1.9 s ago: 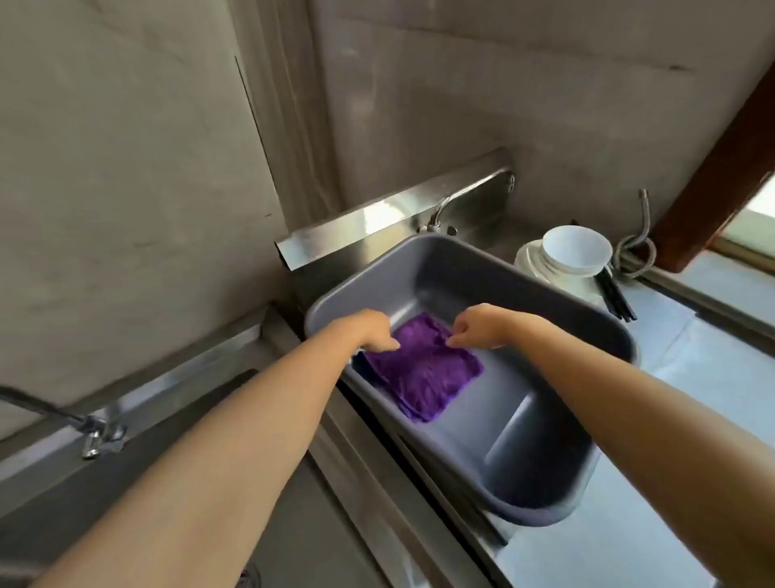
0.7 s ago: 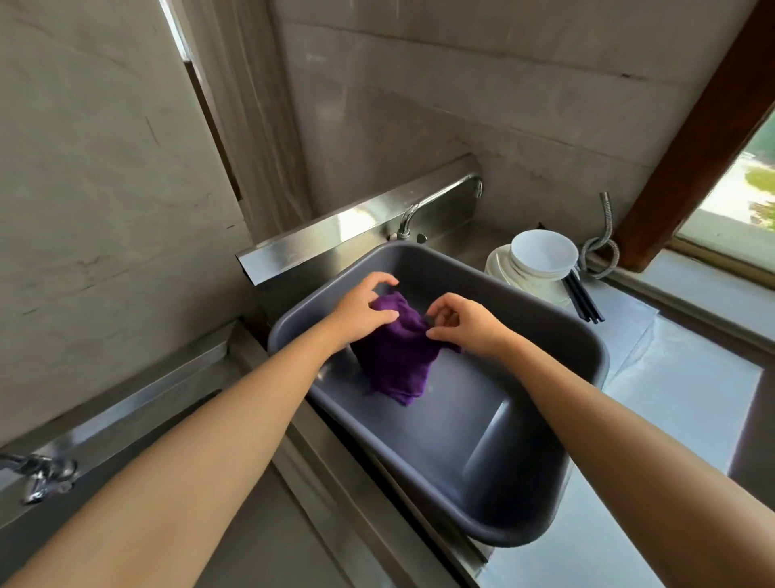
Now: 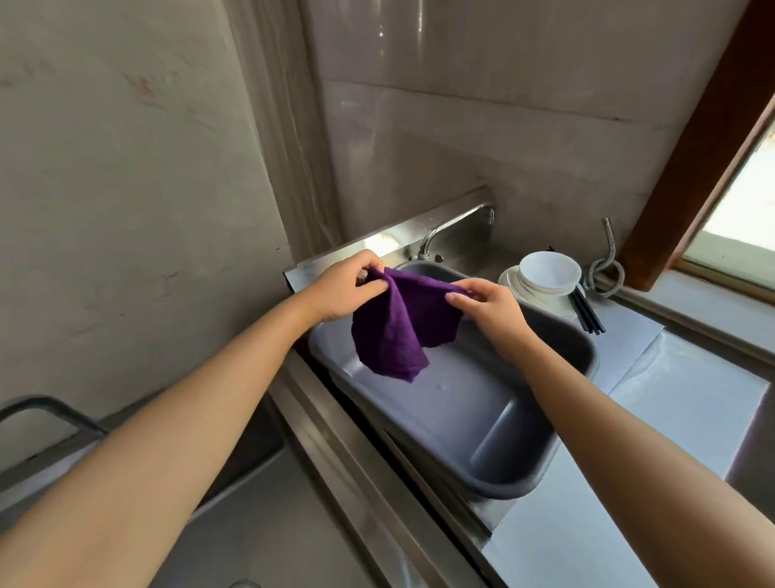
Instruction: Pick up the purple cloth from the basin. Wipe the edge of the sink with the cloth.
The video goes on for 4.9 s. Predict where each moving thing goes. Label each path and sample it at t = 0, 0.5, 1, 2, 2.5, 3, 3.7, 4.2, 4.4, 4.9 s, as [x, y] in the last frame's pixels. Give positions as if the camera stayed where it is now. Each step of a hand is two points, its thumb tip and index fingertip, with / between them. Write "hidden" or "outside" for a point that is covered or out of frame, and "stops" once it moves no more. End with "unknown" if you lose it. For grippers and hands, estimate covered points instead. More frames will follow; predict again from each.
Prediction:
purple cloth: [402, 320] [346, 317] [248, 334] outside outside outside outside [76, 478] [74, 481] outside
left hand: [388, 280]/[387, 277] [347, 240]/[339, 231] [217, 260]/[211, 236] outside outside outside outside stops
right hand: [446, 296]/[442, 291] [384, 323]/[378, 313] [314, 303]/[307, 305] outside outside outside outside [80, 480]/[88, 458] [66, 488]/[82, 459] outside

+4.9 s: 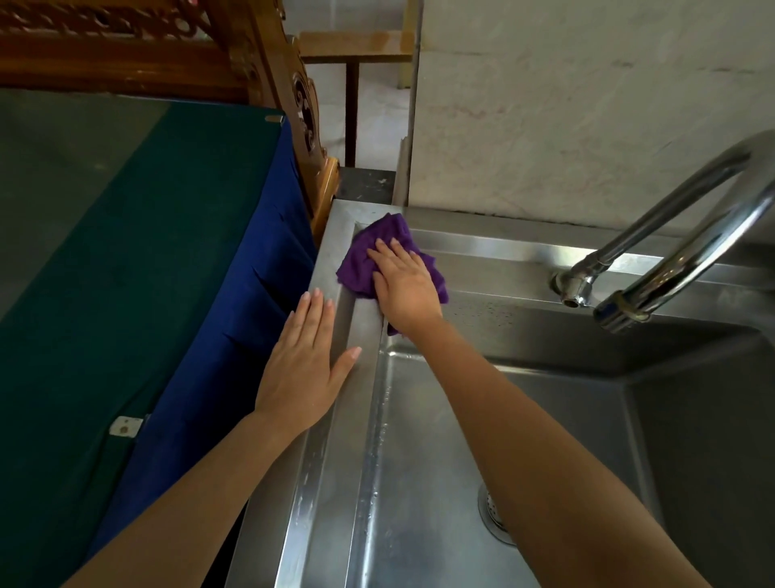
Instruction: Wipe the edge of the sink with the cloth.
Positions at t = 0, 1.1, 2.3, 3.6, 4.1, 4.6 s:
purple cloth: [385, 263] [323, 468] [312, 484] outside outside outside
left hand: [358, 347]/[327, 295] outside/[257, 554] outside outside outside outside
right hand: [373, 267]/[368, 244] [318, 497]/[318, 445] [285, 505]/[295, 444] outside outside outside

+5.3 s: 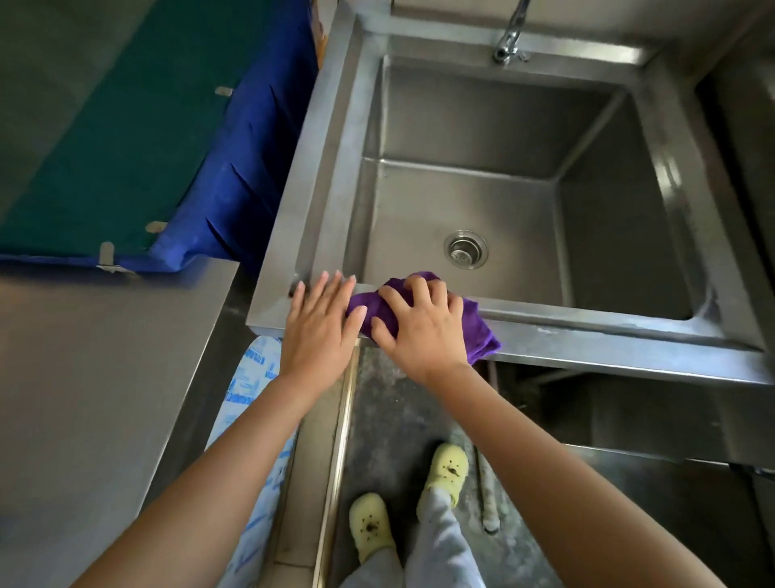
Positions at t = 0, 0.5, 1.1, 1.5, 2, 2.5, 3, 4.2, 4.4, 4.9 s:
purple cloth: [426, 315] [494, 323] [623, 339] [560, 332] [690, 348] [729, 348] [730, 314] [699, 218] [707, 245] [708, 234]
left hand: [364, 306]/[351, 274] [420, 310]/[399, 293] [508, 327]/[492, 292] [502, 327]/[479, 301] [510, 326]/[489, 291] [629, 331]/[601, 295] [663, 331]/[636, 297] [678, 329]/[638, 294] [686, 328]/[639, 294] [683, 267]/[660, 234]
right hand: [377, 319]/[389, 297] [453, 327]/[465, 305] [594, 334]/[604, 321] [528, 328]/[539, 319] [670, 334]/[677, 331] [709, 339]/[708, 333] [705, 297]/[701, 273] [681, 207]/[686, 184] [688, 235]/[692, 209] [715, 197]/[708, 181]

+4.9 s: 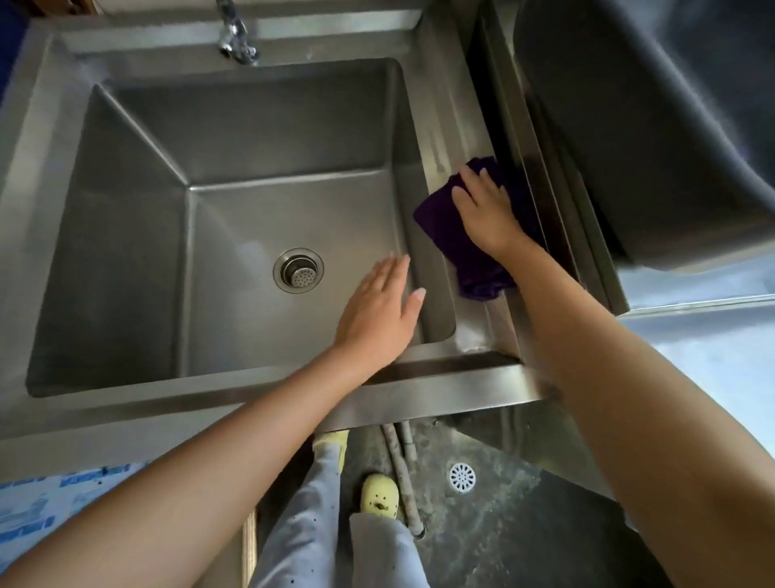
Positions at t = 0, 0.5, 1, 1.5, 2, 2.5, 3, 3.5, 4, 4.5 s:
purple cloth: [471, 228] [454, 189] [434, 128] [426, 86] [412, 62] [402, 55] [304, 29] [364, 32] [413, 68] [417, 40]
left hand: [418, 287]/[401, 247] [489, 216]/[472, 171] [443, 133]/[438, 105] [433, 91]/[428, 63] [426, 68]/[422, 42] [338, 68]/[327, 27] [302, 100]/[269, 46] [308, 81]/[271, 44] [345, 57]/[325, 20] [357, 59]/[347, 24]
right hand: [458, 188]/[460, 166] [488, 186]/[487, 156] [444, 169]/[468, 124] [430, 126]/[468, 80] [423, 97]/[450, 52] [386, 76]/[402, 36] [300, 38]/[299, 19] [353, 48]/[358, 35] [399, 67]/[411, 64] [399, 38]/[410, 7]

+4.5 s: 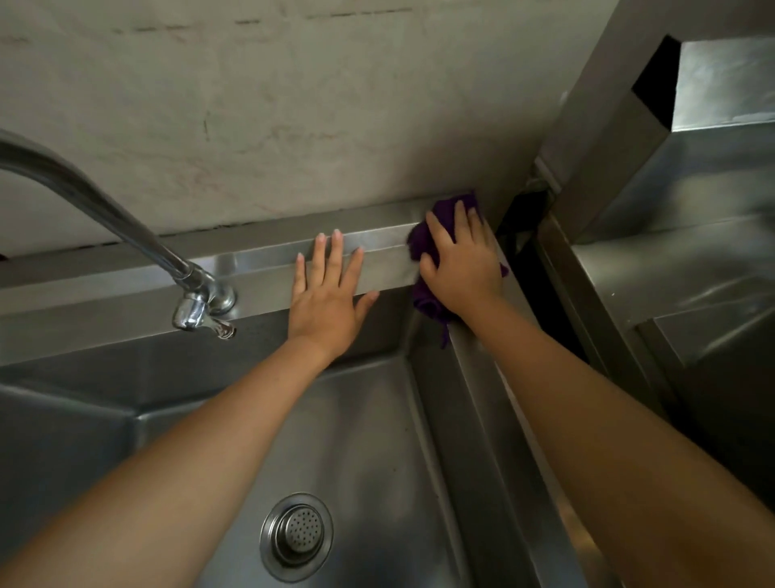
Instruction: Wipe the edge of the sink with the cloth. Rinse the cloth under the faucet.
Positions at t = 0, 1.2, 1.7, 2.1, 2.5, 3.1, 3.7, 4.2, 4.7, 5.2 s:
purple cloth: [448, 255] [242, 504] [136, 485] [119, 457] [120, 452] [134, 445] [152, 448] [132, 454] [121, 470] [82, 466]
small chrome faucet handle: [219, 327] [219, 327] [208, 326] [214, 320] [226, 315] [233, 311] [210, 320] [193, 333] stops
left hand: [373, 288]/[356, 242] [218, 410]/[283, 426] [72, 439]/[137, 418] [55, 415]/[97, 394] [62, 408]/[90, 393] [78, 405]/[110, 384] [94, 408]/[129, 387] [56, 409]/[102, 391] [110, 409]/[122, 423] [72, 402]/[112, 415]
right hand: [426, 255]/[435, 216] [222, 447]/[227, 408] [158, 306]/[182, 336] [161, 312]/[186, 314] [182, 311]/[201, 306] [187, 310]/[212, 295] [148, 301]/[207, 297] [126, 425]/[142, 393] [79, 388]/[111, 421] outside/[58, 417]

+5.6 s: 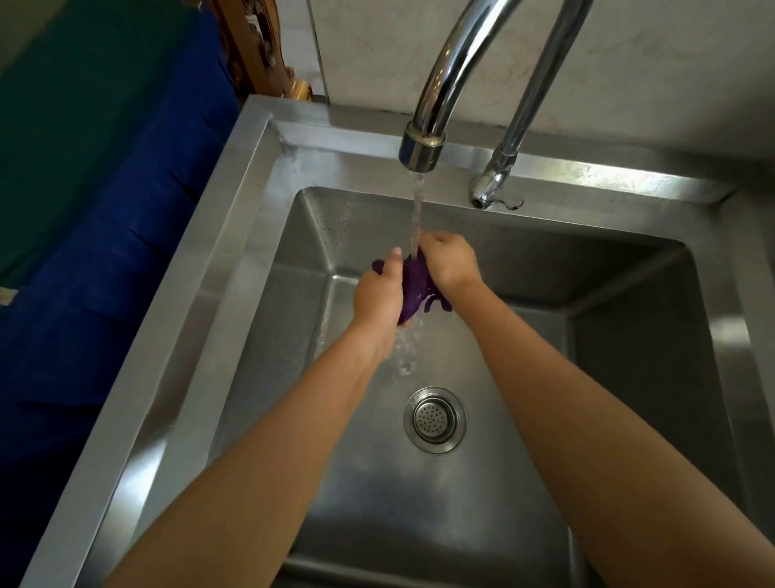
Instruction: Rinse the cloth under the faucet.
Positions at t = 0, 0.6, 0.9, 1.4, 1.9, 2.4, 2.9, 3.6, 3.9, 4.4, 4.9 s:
purple cloth: [414, 285] [406, 271] [408, 264] [401, 277] [400, 278] [412, 274] [400, 290] [404, 300] [418, 279] [416, 270] [397, 272]
left hand: [397, 251]/[410, 277] [385, 237]/[390, 234] [386, 229]/[389, 203] [391, 224]/[398, 254] [386, 214]/[422, 245] [395, 232]/[414, 250] [395, 249]/[420, 256] [402, 258]/[416, 264] [393, 239]/[406, 258] [404, 238]/[404, 234] [391, 222]/[423, 247]
right hand: [421, 232]/[416, 260] [434, 256]/[426, 244] [419, 271]/[432, 269] [409, 292]/[400, 269] [383, 256]/[391, 240] [420, 205]/[415, 226] [406, 205]/[407, 229] [413, 223]/[410, 243] [437, 228]/[435, 267] [413, 220]/[408, 229] [377, 254]/[387, 242]

